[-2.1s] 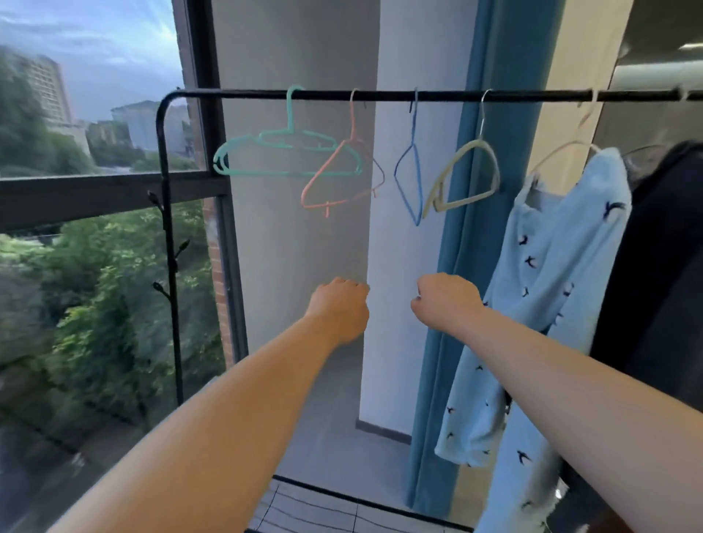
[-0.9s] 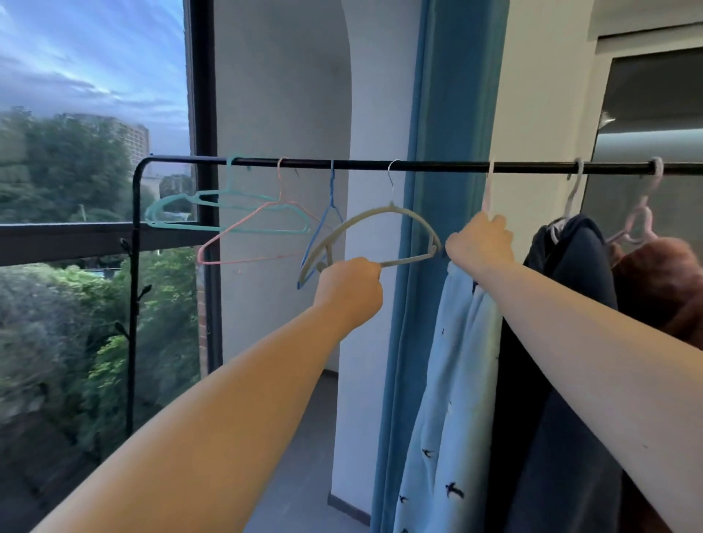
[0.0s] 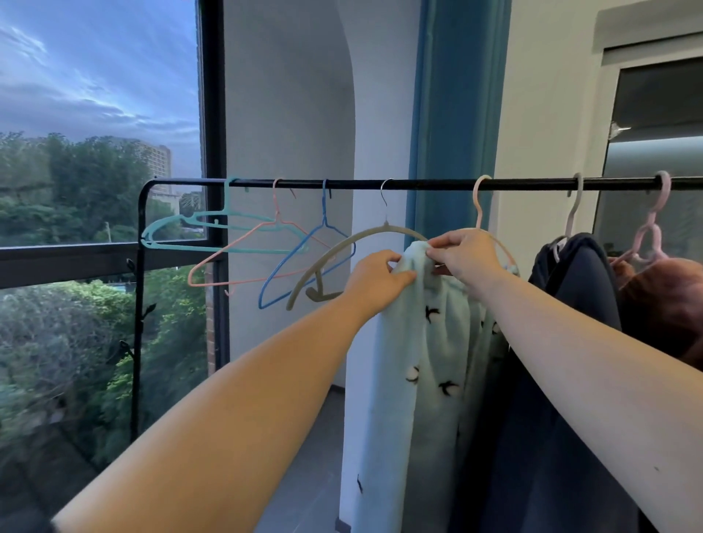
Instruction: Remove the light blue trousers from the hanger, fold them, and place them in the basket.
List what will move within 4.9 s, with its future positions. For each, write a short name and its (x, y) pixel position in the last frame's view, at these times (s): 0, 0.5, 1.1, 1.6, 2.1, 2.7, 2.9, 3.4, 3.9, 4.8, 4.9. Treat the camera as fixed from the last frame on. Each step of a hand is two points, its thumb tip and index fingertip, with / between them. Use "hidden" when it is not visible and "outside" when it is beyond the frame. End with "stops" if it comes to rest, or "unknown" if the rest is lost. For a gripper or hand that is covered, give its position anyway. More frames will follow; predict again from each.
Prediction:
light blue bird-print trousers: (428, 385) (427, 377) (425, 394) (409, 403) (408, 419) (369, 463) (333, 500) outside hidden hidden hidden
pale pink arched hanger: (489, 236) (483, 236) (442, 262) (442, 262) (442, 262) (442, 262) (442, 262) hidden hidden hidden hidden
left hand: (415, 268)/(404, 256) (404, 264)/(408, 254) (384, 282)/(374, 275) (371, 291)/(358, 290) (362, 301)/(357, 299) (336, 343)/(351, 343) (308, 361)/(312, 366) (111, 501)/(129, 485) unknown
right hand: (427, 252)/(424, 248) (448, 252)/(441, 229) (433, 285)/(422, 281) (422, 291)/(419, 289) (417, 298)/(419, 308) (394, 338)/(405, 346) (352, 376)/(355, 386) (179, 512)/(155, 532) unknown

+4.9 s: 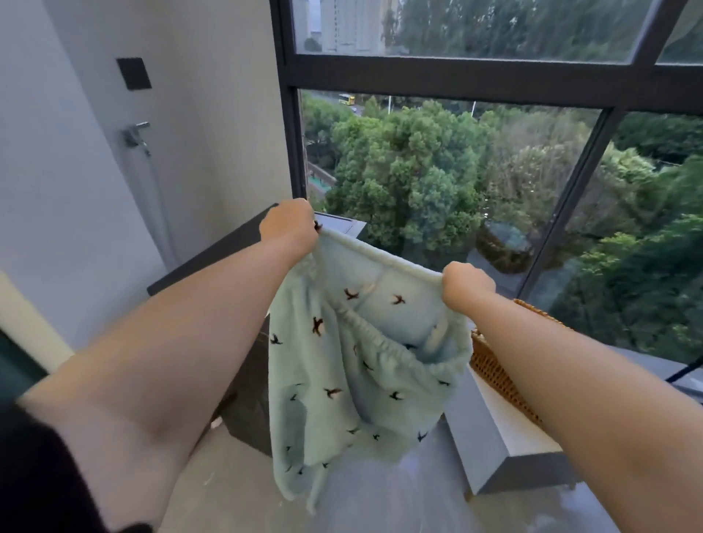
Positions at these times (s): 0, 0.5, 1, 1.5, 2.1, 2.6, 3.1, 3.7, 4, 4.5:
light blue bird-print trousers: (351, 363) (308, 340) (190, 347) (160, 301) (232, 265) (267, 257) (279, 259) (292, 255) (292, 255) (292, 247)
left hand: (306, 225)/(306, 225) (189, 239)/(182, 242) (112, 230)/(115, 223) (105, 187)/(109, 190) (205, 181)/(210, 185) (259, 191)/(260, 193) (281, 225)/(284, 216) (298, 215)/(301, 204) (296, 214)/(299, 204) (288, 223)/(297, 208)
right hand: (461, 290)/(455, 293) (406, 253)/(408, 254) (274, 210)/(278, 218) (271, 185)/(267, 189) (307, 173)/(309, 174) (329, 197)/(329, 200) (303, 232)/(318, 230) (320, 221)/(337, 215) (316, 223)/(332, 217) (317, 228)/(331, 222)

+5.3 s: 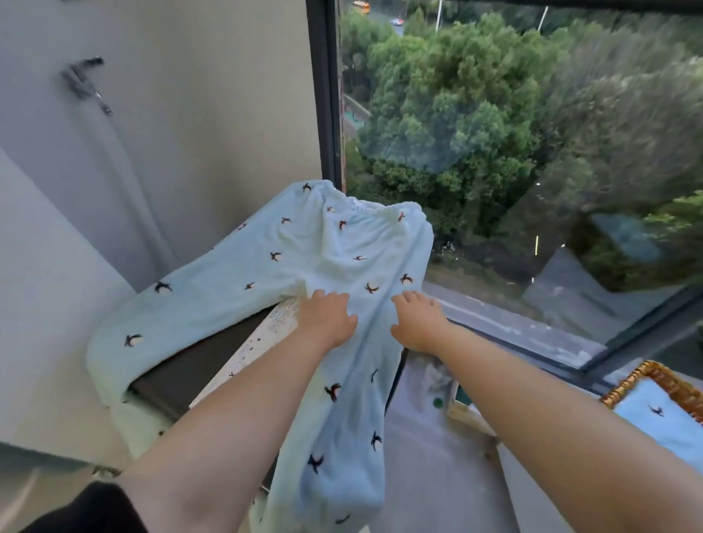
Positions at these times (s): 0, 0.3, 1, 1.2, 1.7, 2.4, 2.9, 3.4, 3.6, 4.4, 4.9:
light blue bird-print trousers: (324, 280) (320, 281) (337, 276) (336, 278) (340, 283) (352, 289) (355, 290) (343, 286) (346, 286) (336, 293) (294, 302)
left hand: (350, 311)/(344, 297) (348, 305)/(338, 302) (348, 307)/(345, 300) (359, 313)/(343, 299) (350, 338)/(315, 320) (337, 357)/(316, 319) (384, 348)/(377, 357) (425, 338)/(415, 350) (409, 358)/(420, 361) (360, 359)/(355, 349) (294, 359)/(273, 356)
right hand: (394, 320)/(396, 300) (383, 303)/(385, 293) (425, 301)/(409, 304) (431, 292)/(427, 294) (408, 304)/(399, 304) (453, 342)/(431, 343) (412, 284)/(400, 300) (409, 273)/(391, 286) (409, 268)/(394, 284) (392, 278)/(401, 286) (355, 248)/(355, 259)

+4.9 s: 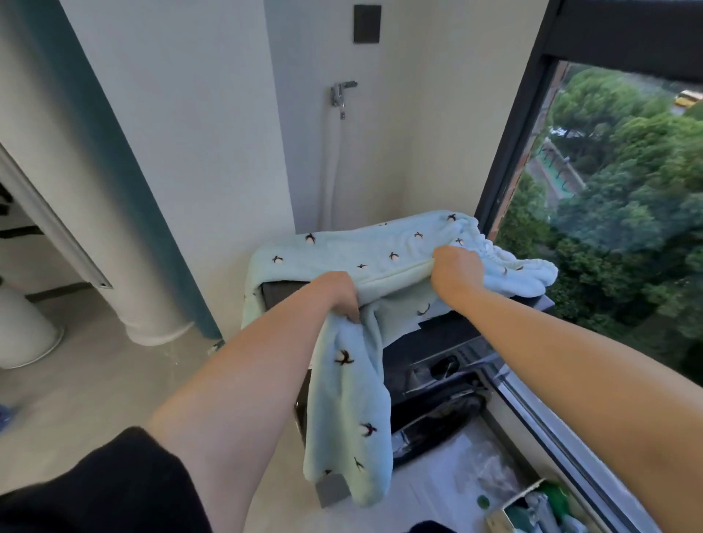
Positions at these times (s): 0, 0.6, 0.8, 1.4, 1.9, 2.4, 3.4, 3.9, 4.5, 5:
light blue bird-print trousers: (379, 280) (370, 254) (364, 263) (327, 224) (336, 262) (361, 255) (404, 239) (378, 250) (377, 249) (356, 248)
left hand: (356, 318)/(345, 309) (333, 227)/(329, 236) (339, 225)/(332, 231) (256, 210)/(260, 233) (263, 251)/(263, 246) (322, 242)/(330, 234) (395, 209)/(394, 197) (419, 241)/(417, 239) (311, 243)/(307, 230) (260, 234)/(258, 238)
right hand: (449, 266)/(443, 273) (424, 218)/(423, 210) (373, 237)/(356, 223) (342, 200)/(336, 206) (323, 238)/(333, 237) (382, 244)/(383, 227) (471, 202)/(470, 188) (478, 231)/(483, 229) (411, 225)/(413, 214) (361, 231)/(365, 224)

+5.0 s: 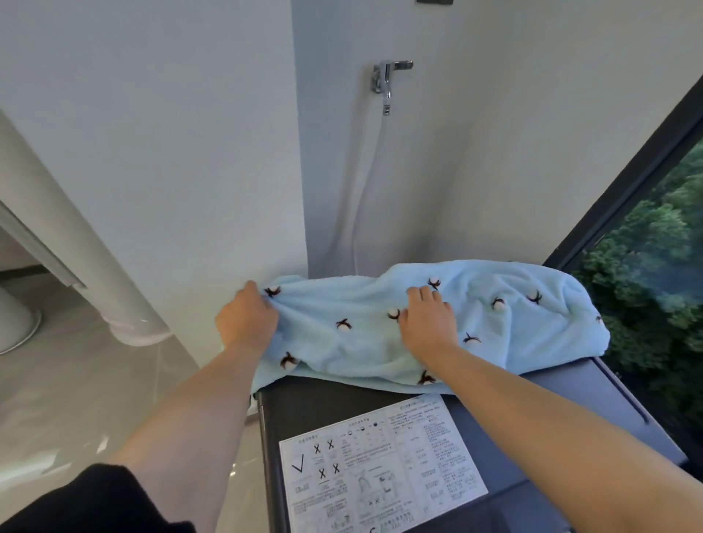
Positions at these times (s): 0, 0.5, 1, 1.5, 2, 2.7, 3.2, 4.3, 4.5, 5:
light blue bird-print trousers: (395, 330) (412, 321) (366, 325) (400, 319) (403, 318) (416, 307) (414, 319) (426, 340) (419, 340) (416, 340)
left hand: (256, 295)/(253, 299) (244, 353)/(245, 373) (187, 362)/(180, 363) (288, 325)/(288, 303) (442, 339)/(438, 321) (465, 316)/(465, 305) (490, 355)/(467, 310) (460, 295)/(460, 312) (491, 329)/(463, 315) (475, 327)/(477, 297)
right hand: (404, 304)/(410, 289) (346, 342)/(347, 322) (358, 332)/(363, 334) (379, 328)/(379, 332) (527, 343)/(550, 358) (598, 315)/(598, 315) (572, 308)/(588, 317) (535, 344)/(526, 345) (563, 322)/(553, 312) (543, 302)/(525, 331)

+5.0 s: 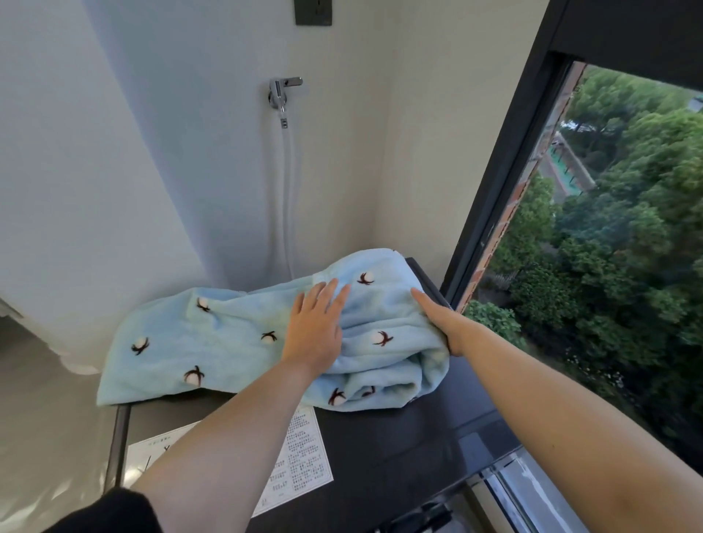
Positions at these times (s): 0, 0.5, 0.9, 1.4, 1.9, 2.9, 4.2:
light blue bird-print trousers: (280, 335) (283, 335) (285, 338) (313, 321) (296, 322) (267, 324) (263, 336)
left hand: (333, 318)/(343, 289) (339, 349)/(335, 314) (343, 348)/(336, 313) (372, 339)/(372, 317) (300, 321)/(300, 298) (116, 338)/(96, 342) (148, 348)/(126, 346)
right hand: (405, 289)/(400, 321) (405, 326)/(414, 329) (395, 336)/(403, 328) (491, 260)/(490, 246) (407, 255)/(408, 229) (372, 262)/(375, 227) (285, 349)/(288, 305)

